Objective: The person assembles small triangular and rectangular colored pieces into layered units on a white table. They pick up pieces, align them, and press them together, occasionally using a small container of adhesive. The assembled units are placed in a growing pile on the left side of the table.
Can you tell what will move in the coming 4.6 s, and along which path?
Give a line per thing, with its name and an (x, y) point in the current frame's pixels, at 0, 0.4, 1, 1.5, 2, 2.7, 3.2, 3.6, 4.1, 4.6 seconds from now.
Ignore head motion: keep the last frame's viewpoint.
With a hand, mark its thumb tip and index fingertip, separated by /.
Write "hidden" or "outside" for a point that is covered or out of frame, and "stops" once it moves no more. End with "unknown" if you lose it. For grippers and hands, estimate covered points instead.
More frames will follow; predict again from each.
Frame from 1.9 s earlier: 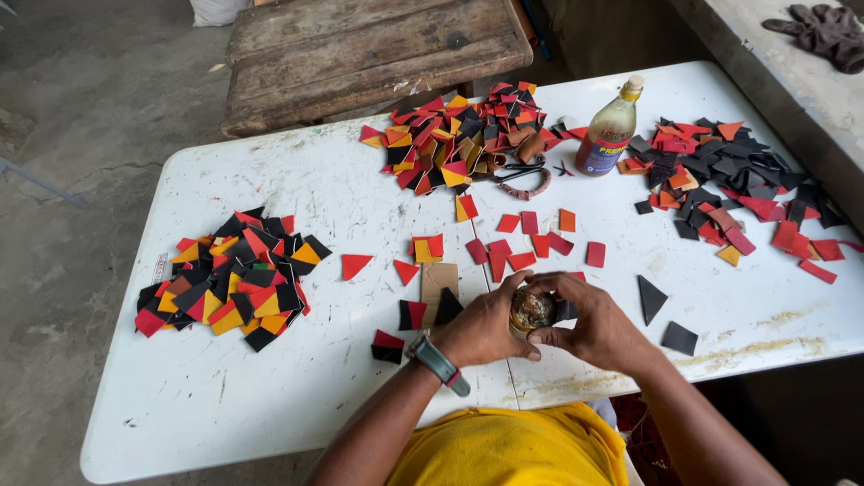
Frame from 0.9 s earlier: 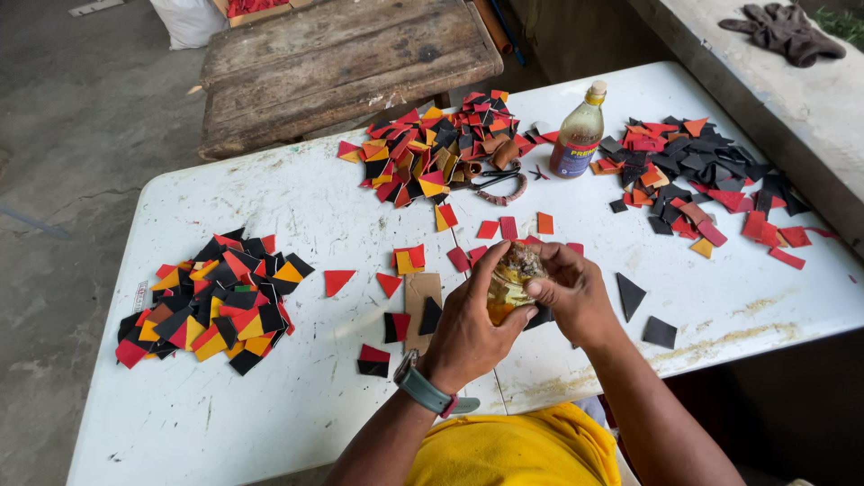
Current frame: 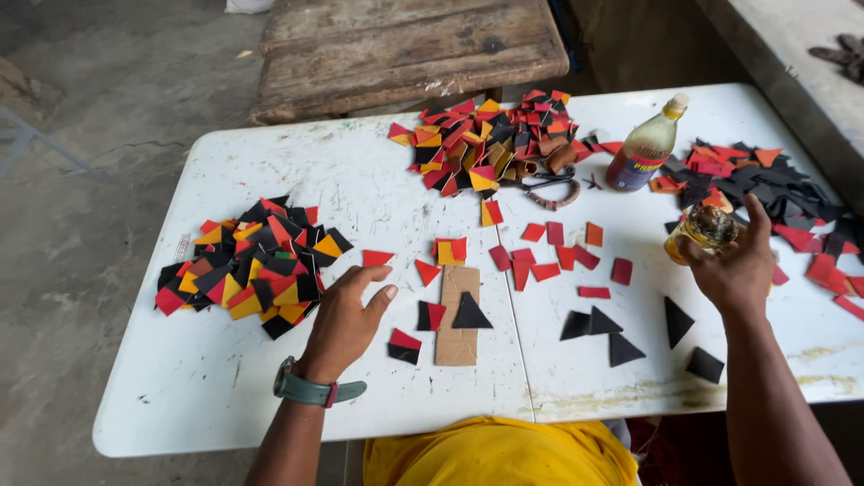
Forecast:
red and black square piece: (431, 316) (431, 316) (422, 305) (410, 243) (413, 219) (390, 218) stops
red and black square piece: (404, 346) (404, 346) (404, 346) (404, 346) (404, 346) (404, 346) (403, 339) (439, 307) (435, 307) (444, 311)
black triangular piece: (470, 313) (470, 313) (470, 309) (482, 230) (446, 214) (428, 213) stops
left hand: (392, 287)/(385, 265) (419, 316)/(424, 294) (415, 303)/(409, 295) (402, 240)/(399, 234) (408, 212)/(402, 209) (351, 269)/(344, 256) (398, 339)/(402, 319) (436, 312)/(434, 288) (443, 319)/(439, 296) (444, 322)/(440, 295)
right hand: (682, 244)/(751, 201) (690, 267)/(775, 230) (475, 329)/(486, 266) (501, 236)/(506, 200) (463, 211)/(460, 189) (523, 347)/(530, 349) (533, 357)/(534, 354) (509, 335)/(499, 318) (454, 343)/(449, 305) (455, 347)/(451, 309)

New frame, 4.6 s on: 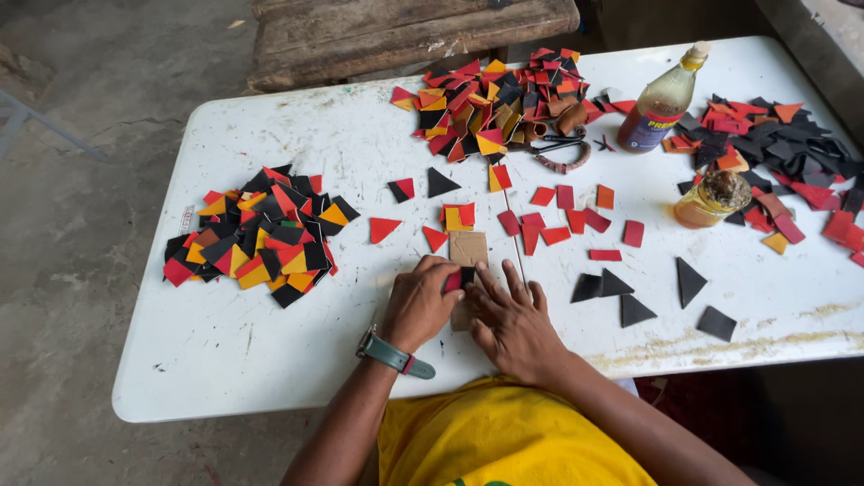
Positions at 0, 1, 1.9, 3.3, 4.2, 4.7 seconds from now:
red and black square piece: (459, 278) (459, 280) (476, 286) (475, 296) (449, 292) (474, 293)
brown cardboard strip: (467, 269) (467, 269) (467, 269) (467, 269) (467, 269) (484, 288)
left hand: (459, 289)/(453, 262) (460, 294)/(456, 262) (469, 288)/(458, 282) (474, 300)/(463, 273) (453, 286)/(453, 275) (476, 281)/(476, 271)
right hand: (471, 313)/(465, 276) (477, 320)/(468, 278) (489, 308)/(498, 268) (512, 332)/(487, 285) (499, 331)/(489, 305) (507, 349)/(492, 329)

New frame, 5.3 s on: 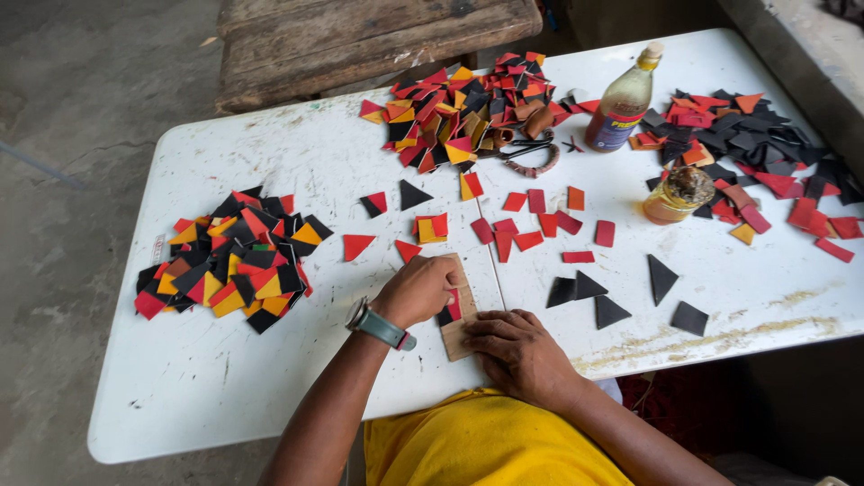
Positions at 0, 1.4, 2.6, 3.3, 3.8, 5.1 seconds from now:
left hand: (447, 292)/(453, 279) (453, 299)/(452, 291) (439, 303)/(428, 287) (406, 282)/(400, 268) (412, 286)/(406, 275) (411, 286)/(405, 276)
right hand: (484, 363)/(468, 344) (488, 362)/(475, 342) (485, 361)/(474, 344) (495, 359)/(493, 350) (568, 335)/(550, 311) (583, 279)/(574, 256)

